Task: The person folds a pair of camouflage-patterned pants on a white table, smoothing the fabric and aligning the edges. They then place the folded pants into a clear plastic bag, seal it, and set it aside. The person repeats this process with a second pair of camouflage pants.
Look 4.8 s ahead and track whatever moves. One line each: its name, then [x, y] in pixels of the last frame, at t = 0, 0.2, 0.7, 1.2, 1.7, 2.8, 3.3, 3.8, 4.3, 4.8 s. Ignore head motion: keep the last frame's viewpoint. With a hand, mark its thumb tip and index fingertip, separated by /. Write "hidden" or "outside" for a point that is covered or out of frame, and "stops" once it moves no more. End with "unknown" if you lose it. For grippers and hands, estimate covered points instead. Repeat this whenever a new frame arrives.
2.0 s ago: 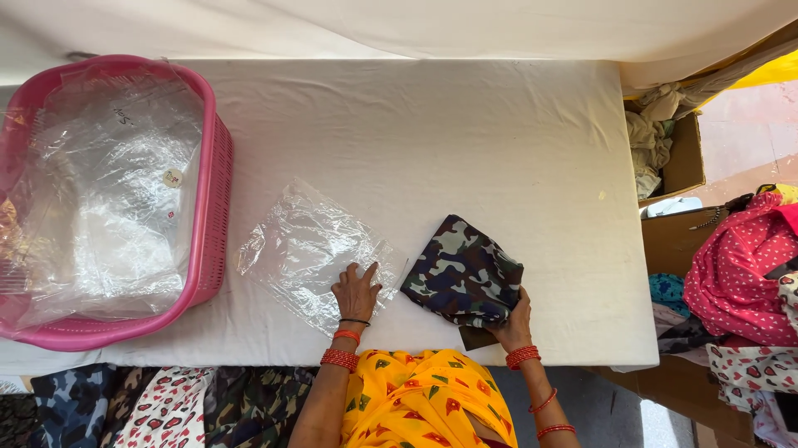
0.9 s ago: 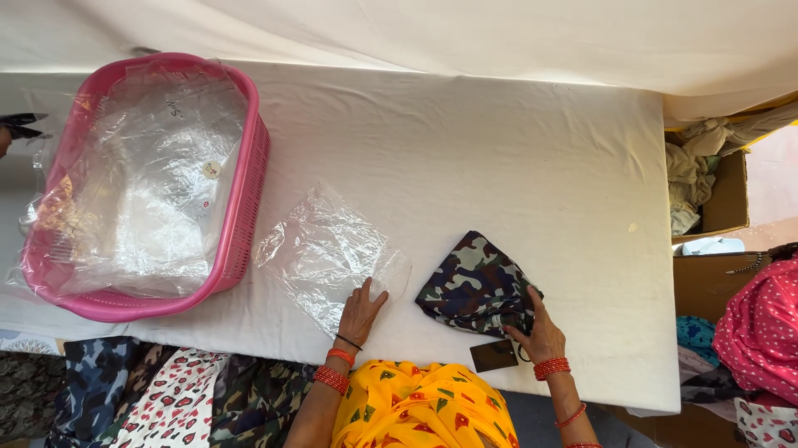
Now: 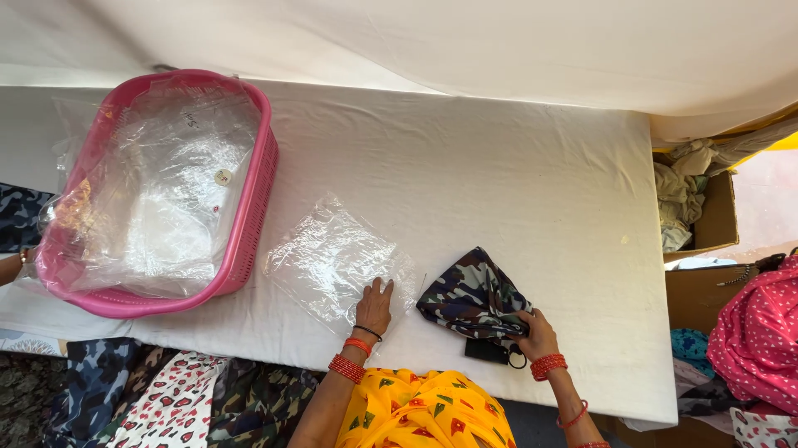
folded grey-green camouflage pants: [475, 297] [479, 297] [439, 297] [431, 322] [428, 328] [406, 281] [403, 278] [404, 287] [399, 278] [395, 268]
clear plastic bag: [339, 264] [340, 275] [338, 284] [343, 268] [348, 269] [417, 284] [414, 287] [413, 294] [410, 290] [408, 281]
left hand: [380, 304]/[389, 281] [382, 310]/[392, 280] [399, 308]/[395, 272] [396, 304]/[406, 267] [394, 319]/[414, 273] [462, 351]/[488, 313] [385, 326]/[378, 302] [359, 306]/[366, 314] [358, 291]/[350, 294] [379, 298]/[354, 297]
right hand: [509, 334]/[510, 314] [513, 338]/[517, 316] [486, 340]/[475, 320] [489, 359]/[468, 345] [464, 356]/[449, 342] [437, 309]/[442, 283] [418, 315]/[435, 265] [437, 357]/[417, 352] [380, 339]/[369, 318] [397, 294]/[385, 270]

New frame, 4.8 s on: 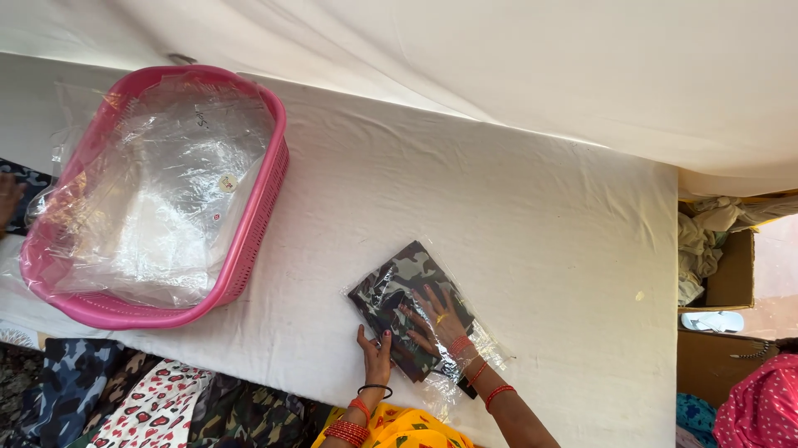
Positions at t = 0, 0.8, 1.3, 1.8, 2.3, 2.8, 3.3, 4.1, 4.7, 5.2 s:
left hand: [387, 330]/[359, 324] [404, 361]/[375, 336] [402, 360]/[376, 336] [405, 353]/[383, 333] [411, 383]/[423, 366] [428, 400]/[436, 386] [425, 368]/[412, 331] [390, 364]/[375, 343] [402, 379]/[393, 371] [387, 381]/[380, 375]
right hand: [408, 332]/[398, 305] [460, 386]/[472, 369] [449, 396]/[469, 380] [452, 367]/[439, 350] [433, 360]/[423, 345] [423, 313]/[429, 295] [396, 342]/[390, 313] [471, 379]/[468, 356] [470, 332]/[473, 334] [480, 345]/[478, 345]

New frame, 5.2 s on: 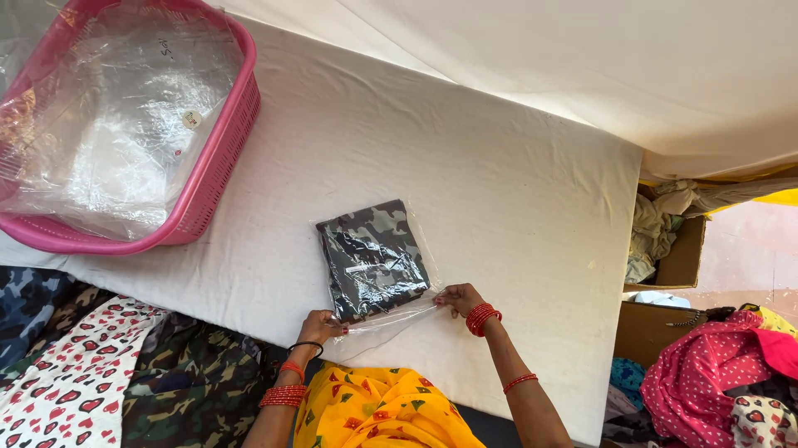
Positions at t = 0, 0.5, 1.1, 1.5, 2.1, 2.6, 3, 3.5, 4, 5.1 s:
folded grey-green camouflage pants: [373, 261] [376, 263] [362, 266] [347, 269] [338, 272] [353, 263] [356, 161] [310, 62] [296, 47] [287, 55]
clear plastic bag: [377, 273] [378, 269] [363, 272] [348, 273] [340, 275] [353, 265] [348, 160] [304, 59] [291, 45] [287, 60]
left hand: [347, 331]/[341, 325] [336, 323]/[333, 319] [306, 291]/[296, 302] [291, 289]/[256, 291] [326, 307]/[286, 307] [324, 283]/[300, 256] [324, 158]/[317, 122] [272, 39]/[244, 41] [296, 63]/[278, 37] [250, 244]/[248, 235]
right hand: [440, 302]/[438, 302] [446, 313]/[443, 312] [404, 336]/[409, 328] [391, 282]/[395, 278] [368, 248]/[369, 222] [390, 268]/[406, 261] [386, 186]/[407, 195] [330, 87]/[363, 94] [323, 85]/[343, 59] unknown

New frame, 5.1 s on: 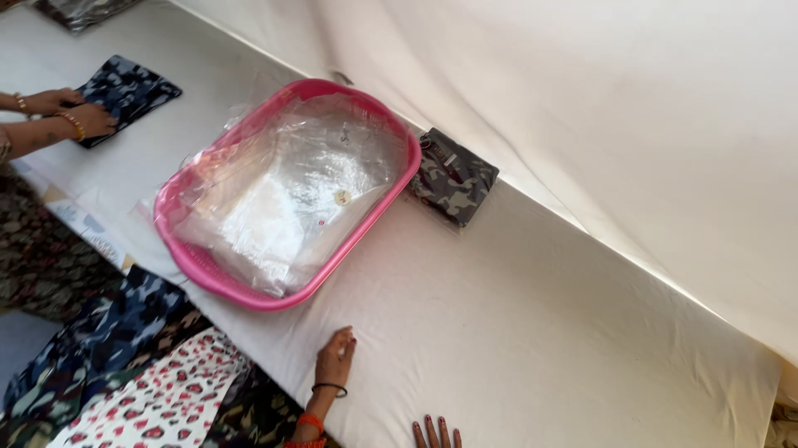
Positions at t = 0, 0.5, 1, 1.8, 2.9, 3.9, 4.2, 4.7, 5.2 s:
folded grey-green camouflage pants: [451, 175] [451, 175] [451, 175] [451, 175] [450, 185] [422, 149] [419, 136] [413, 149] [413, 149]
clear plastic bag: [450, 179] [450, 179] [450, 179] [450, 179] [448, 189] [419, 152] [418, 138] [412, 152] [412, 152]
pink basket of plastic bags: [289, 194] [300, 222] [291, 242] [234, 259] [250, 205] stops
left hand: [350, 344]/[348, 333] [222, 311]/[212, 315] [211, 329]/[202, 314] [149, 348]/[128, 338] [221, 275]/[234, 265] [180, 221]/[183, 222] [187, 227]/[204, 223] [343, 294]/[358, 269] [337, 377]/[337, 352]

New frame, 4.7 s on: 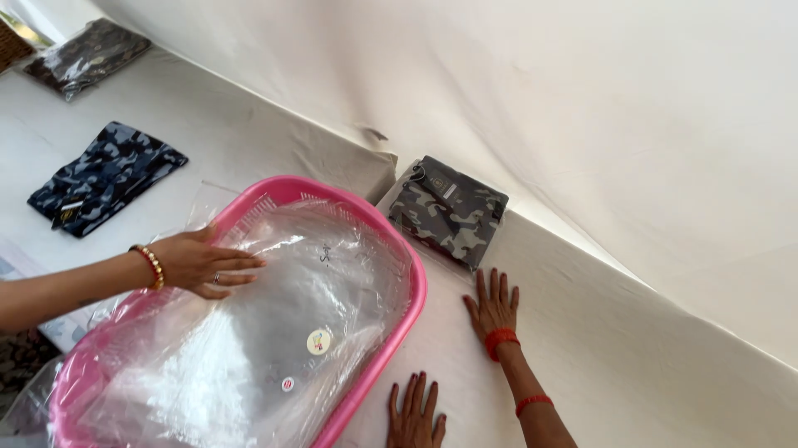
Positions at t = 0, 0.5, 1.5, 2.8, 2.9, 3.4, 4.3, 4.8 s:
left hand: [375, 394]/[391, 361] outside outside [183, 279]/[204, 275] [168, 265]/[191, 264] [191, 375]/[209, 350] outside outside
right hand: [469, 296]/[484, 271] outside outside outside unknown

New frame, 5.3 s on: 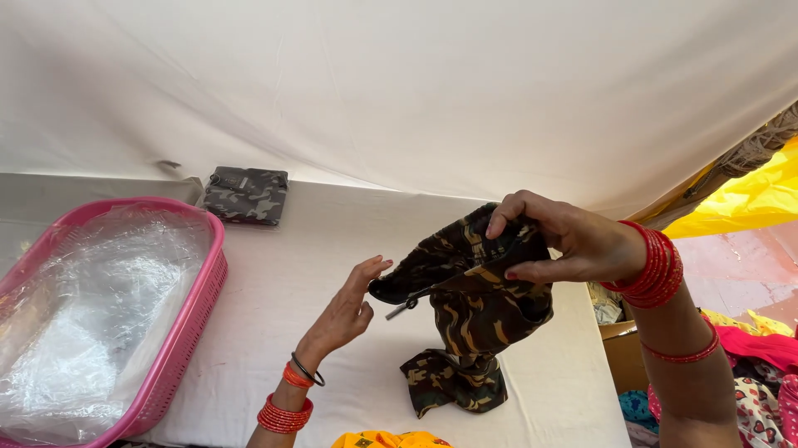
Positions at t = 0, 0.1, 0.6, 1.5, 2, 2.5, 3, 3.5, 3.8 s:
green-brown camouflage pants: [474, 299] [469, 298] [454, 314] [469, 311] [478, 322] [403, 301] [387, 342] [402, 306] [383, 339]
left hand: [364, 303]/[388, 262] [370, 307]/[388, 267] [355, 328]/[362, 300] [389, 361]/[361, 293] [392, 307]/[391, 294] [285, 252]/[282, 253] [306, 313]/[318, 311] [392, 300]/[396, 263] [376, 281]/[407, 258]
right hand: [516, 277]/[496, 236] [513, 271]/[497, 231] [531, 293]/[525, 268] [541, 302]/[562, 286] [565, 309]/[590, 294] [538, 266]/[558, 254] [512, 265]/[516, 241] [404, 277]/[418, 269] [403, 291]/[399, 276]

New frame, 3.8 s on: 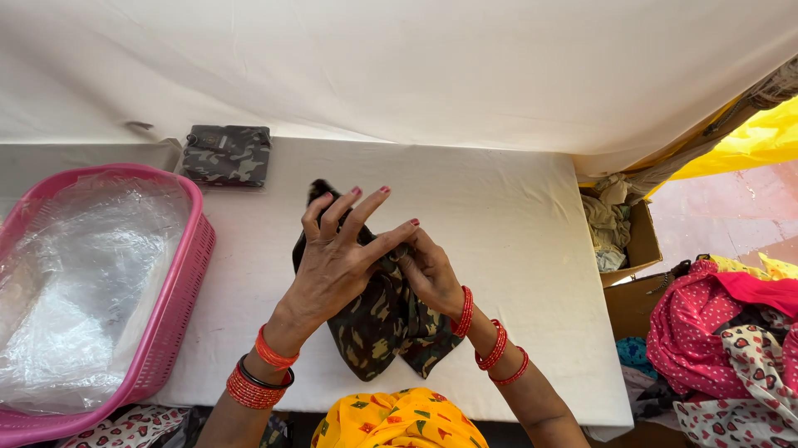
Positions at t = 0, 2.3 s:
green-brown camouflage pants: [380, 305] [348, 196]
left hand: [370, 248]/[402, 223] [151, 155]/[148, 135]
right hand: [401, 256]/[396, 241] [565, 260]/[569, 259]

